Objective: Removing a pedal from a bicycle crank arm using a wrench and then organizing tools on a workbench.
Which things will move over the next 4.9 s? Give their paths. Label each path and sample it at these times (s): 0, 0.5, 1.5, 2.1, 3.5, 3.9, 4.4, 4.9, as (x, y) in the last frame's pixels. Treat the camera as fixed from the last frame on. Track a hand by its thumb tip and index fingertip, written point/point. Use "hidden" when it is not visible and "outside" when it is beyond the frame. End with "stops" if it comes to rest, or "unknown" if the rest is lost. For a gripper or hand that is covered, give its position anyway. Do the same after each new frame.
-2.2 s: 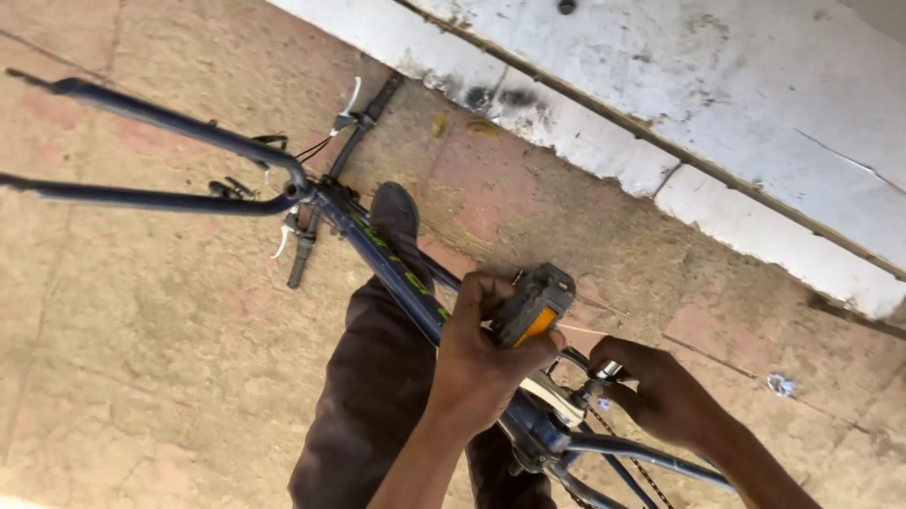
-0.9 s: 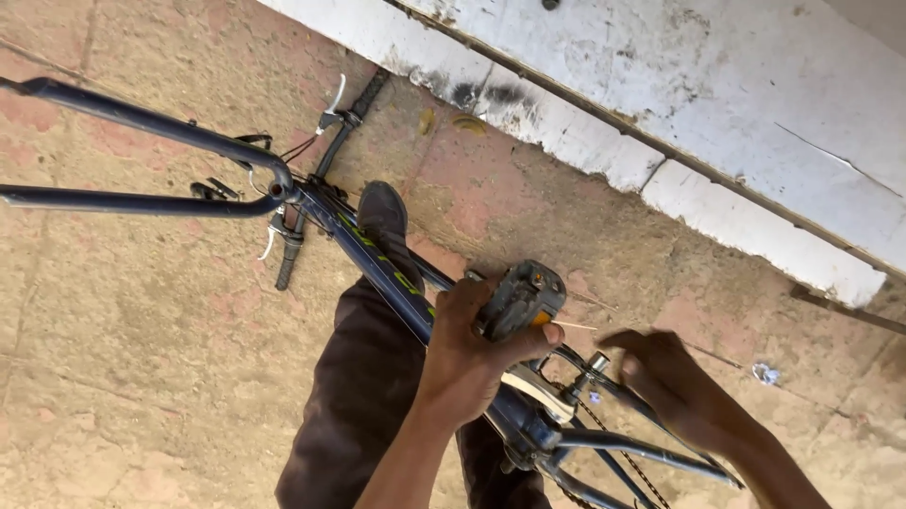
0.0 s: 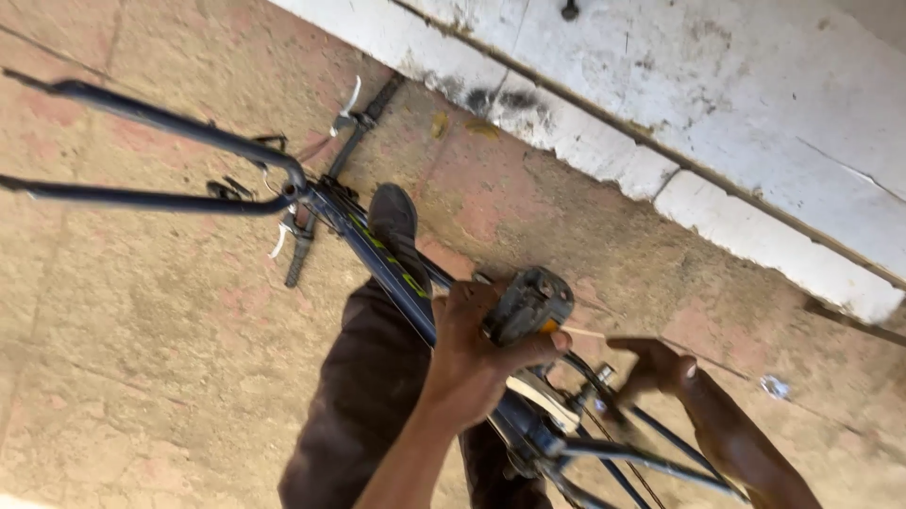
black-handled crank puller wrench: (602, 392) (591, 374) (592, 384) (592, 387) (578, 382) (597, 384) stops
left hand: (555, 344)/(538, 302) (557, 343)/(539, 298) (556, 338)/(520, 307) (553, 337)/(526, 299) (560, 333)/(541, 313) (567, 336)/(547, 313) (565, 340)/(540, 313) (557, 339)/(538, 304)
right hand: (698, 361)/(608, 341) (616, 344)/(575, 319) (617, 349)/(587, 329) (609, 362)/(576, 324) (676, 362)/(592, 325) (587, 334)/(572, 313) (595, 336)/(564, 354) (600, 345)/(573, 337)

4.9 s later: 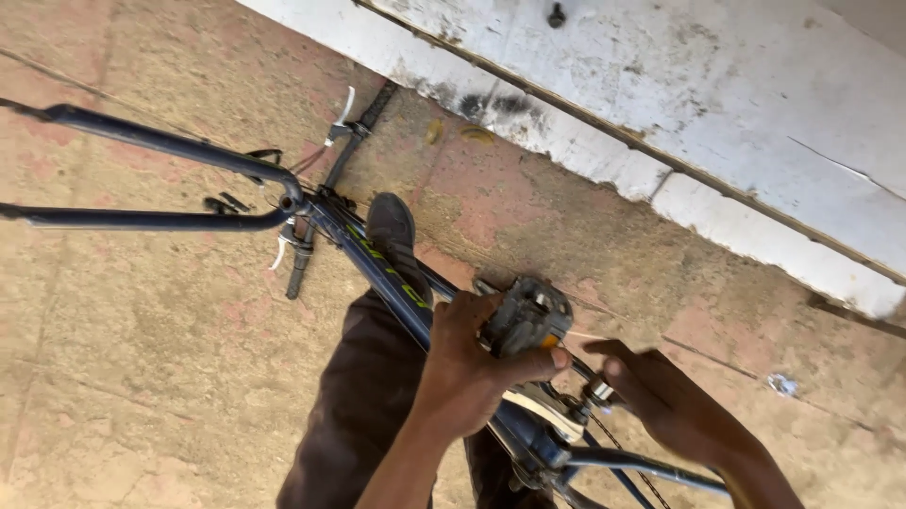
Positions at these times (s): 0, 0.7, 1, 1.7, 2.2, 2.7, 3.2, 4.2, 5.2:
silver crank arm with black pedal: (527, 322) (536, 333) (528, 360) (516, 349) (522, 350) (520, 351) (508, 337) (516, 340) (519, 348)
black-handled crank puller wrench: (596, 393) (607, 410) (616, 420) (623, 421) (622, 429) (610, 403) (577, 355) hidden (596, 385)
left hand: (555, 352)/(536, 314) (561, 344)/(541, 330) (564, 334)/(557, 325) (563, 305)/(564, 304) (567, 297)/(547, 278) (565, 299)/(533, 281) (541, 287)/(568, 277) (552, 298)/(569, 275) (555, 293)/(554, 273)
right hand: (600, 352)/(574, 343) (603, 416)/(611, 432) (617, 458)/(619, 417) (642, 428)/(623, 454) (609, 448)/(610, 445) (605, 423)/(612, 430) (568, 374)/(531, 325) (572, 293)/(541, 325) (537, 304)/(539, 299)

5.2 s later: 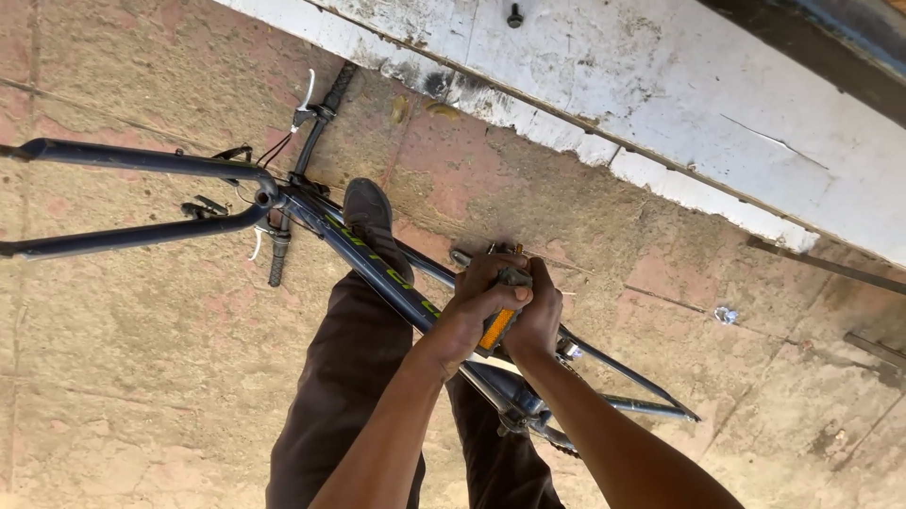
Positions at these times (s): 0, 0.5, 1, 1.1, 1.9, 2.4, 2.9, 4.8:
silver crank arm with black pedal: (498, 328) (495, 329) (504, 340) (508, 339) (513, 312) (524, 321) (520, 338) (516, 334)
black-handled crank puller wrench: (563, 348) (559, 344) hidden hidden hidden (489, 330) (550, 343) hidden
left hand: (524, 281)/(523, 261) (523, 286)/(521, 275) (536, 297)/(526, 269) (538, 303)/(525, 275) (540, 318)/(531, 309) (534, 322)/(550, 328) (541, 304)/(554, 304) (529, 303)/(526, 295)
right hand: (510, 285)/(511, 280) (505, 262)/(520, 241) (474, 266)/(483, 253) (473, 266)/(481, 255) (468, 287)/(478, 295) (467, 313)/(479, 315) (507, 324)/(500, 321) unknown

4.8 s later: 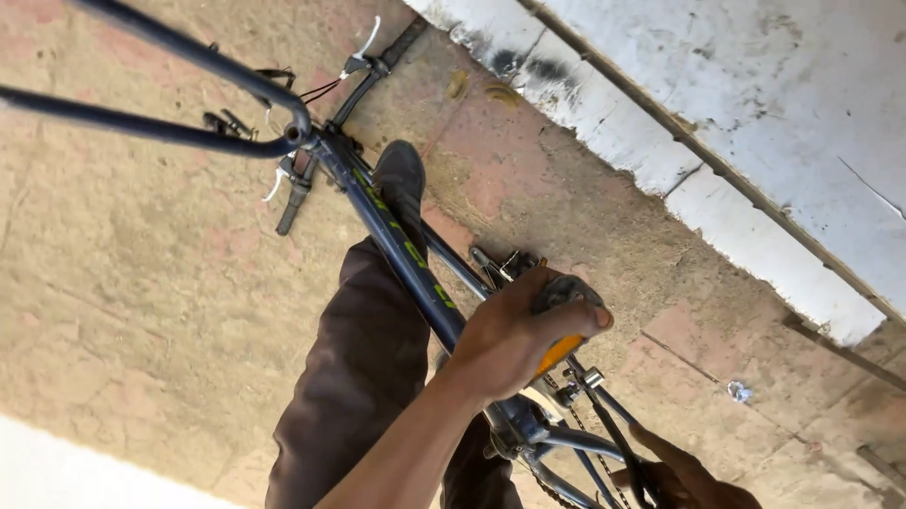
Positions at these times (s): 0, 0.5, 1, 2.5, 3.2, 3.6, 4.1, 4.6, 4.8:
silver crank arm with black pedal: (562, 348) (557, 349) (550, 307) (609, 335) (609, 304) (596, 276) outside hidden hidden
black-handled crank puller wrench: hidden (604, 420) (577, 380) (658, 379) (663, 325) (651, 313) outside hidden hidden
left hand: (598, 311)/(579, 306) (597, 310)/(595, 314) (589, 309)/(574, 293) (637, 359)/(630, 363) (643, 330)/(634, 301) (681, 298)/(644, 281) unknown

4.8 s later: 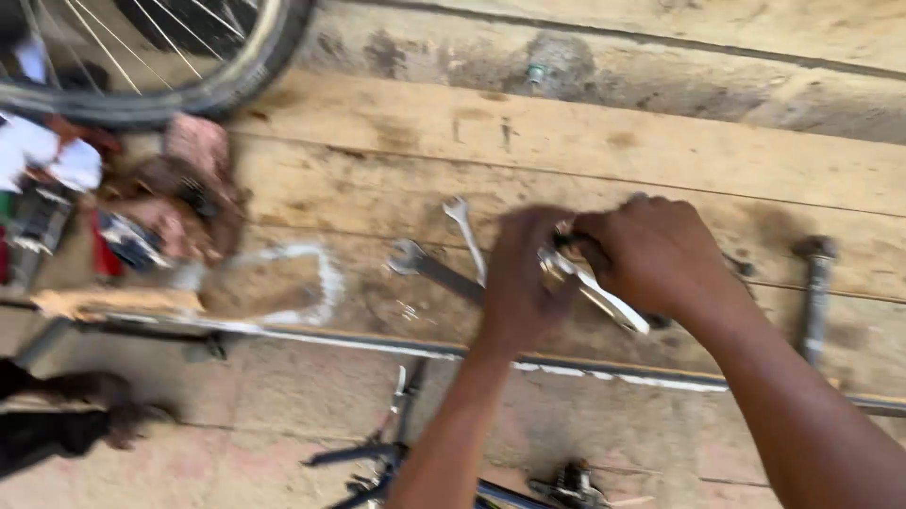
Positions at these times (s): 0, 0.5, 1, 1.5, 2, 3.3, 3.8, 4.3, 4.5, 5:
silver crank arm with black pedal: (606, 300) (609, 307) (612, 313) (622, 323) (617, 324) (558, 387) (526, 408) (478, 449) (493, 480) outside
black-handled crank puller wrench: (583, 246) (554, 274) (600, 269) (587, 279) (579, 290) (577, 355) (588, 407) (551, 489) outside (545, 445)
left hand: (570, 272)/(555, 218) (560, 281)/(561, 276) (572, 277)/(562, 255) (597, 297)/(568, 262) (588, 297)/(566, 272) (529, 335)/(564, 346) (507, 398)/(541, 399) (520, 489)/(489, 435) (534, 503)/(497, 462) (525, 427)/(536, 445)
right hand: (578, 258)/(585, 256) (559, 279)/(573, 266) (470, 174)/(522, 98) (492, 210)/(529, 139) (567, 245)/(578, 184) (584, 399)/(594, 357) (611, 464)/(581, 433) outside/(520, 475) outside (541, 504)/(531, 491)

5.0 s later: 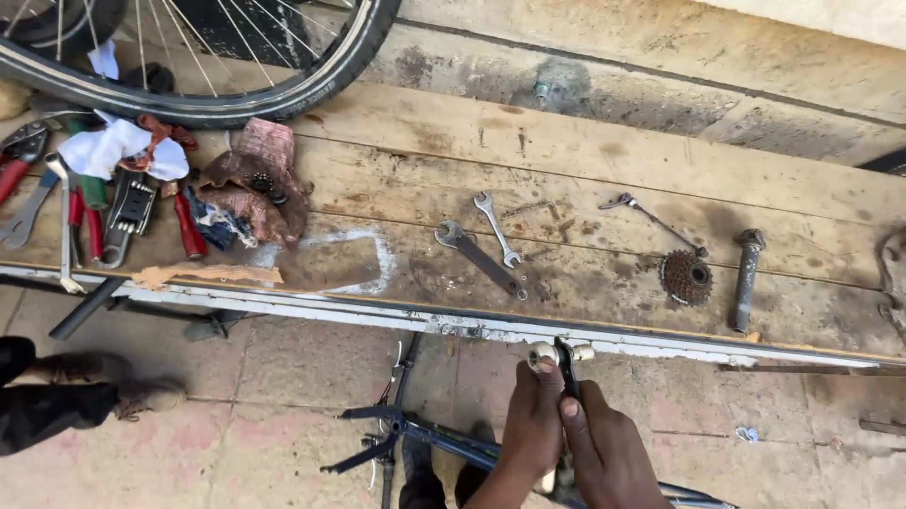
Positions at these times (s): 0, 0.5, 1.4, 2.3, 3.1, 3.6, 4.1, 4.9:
silver crank arm with black pedal: (552, 424) (545, 452) (505, 451) (532, 394) (538, 388) (529, 396) (518, 384) (506, 404)
black-handled crank puller wrench: (569, 376) (564, 395) (516, 390) (565, 392) (583, 389) (545, 366) (564, 387) (563, 389)
left hand: (554, 366)/(557, 382) (560, 376)/(568, 383) (503, 370)/(501, 367) (533, 388)/(531, 399) (562, 391)/(537, 395) (557, 402)/(527, 390) (543, 394)/(524, 390) (529, 405)/(513, 414)
right hand: (570, 411)/(558, 409) (557, 442)/(551, 420) (504, 482)/(513, 437) (556, 381)/(545, 383) (560, 393)/(563, 397) (544, 401)/(560, 384) (550, 389)/(566, 395) (539, 404)/(546, 416)

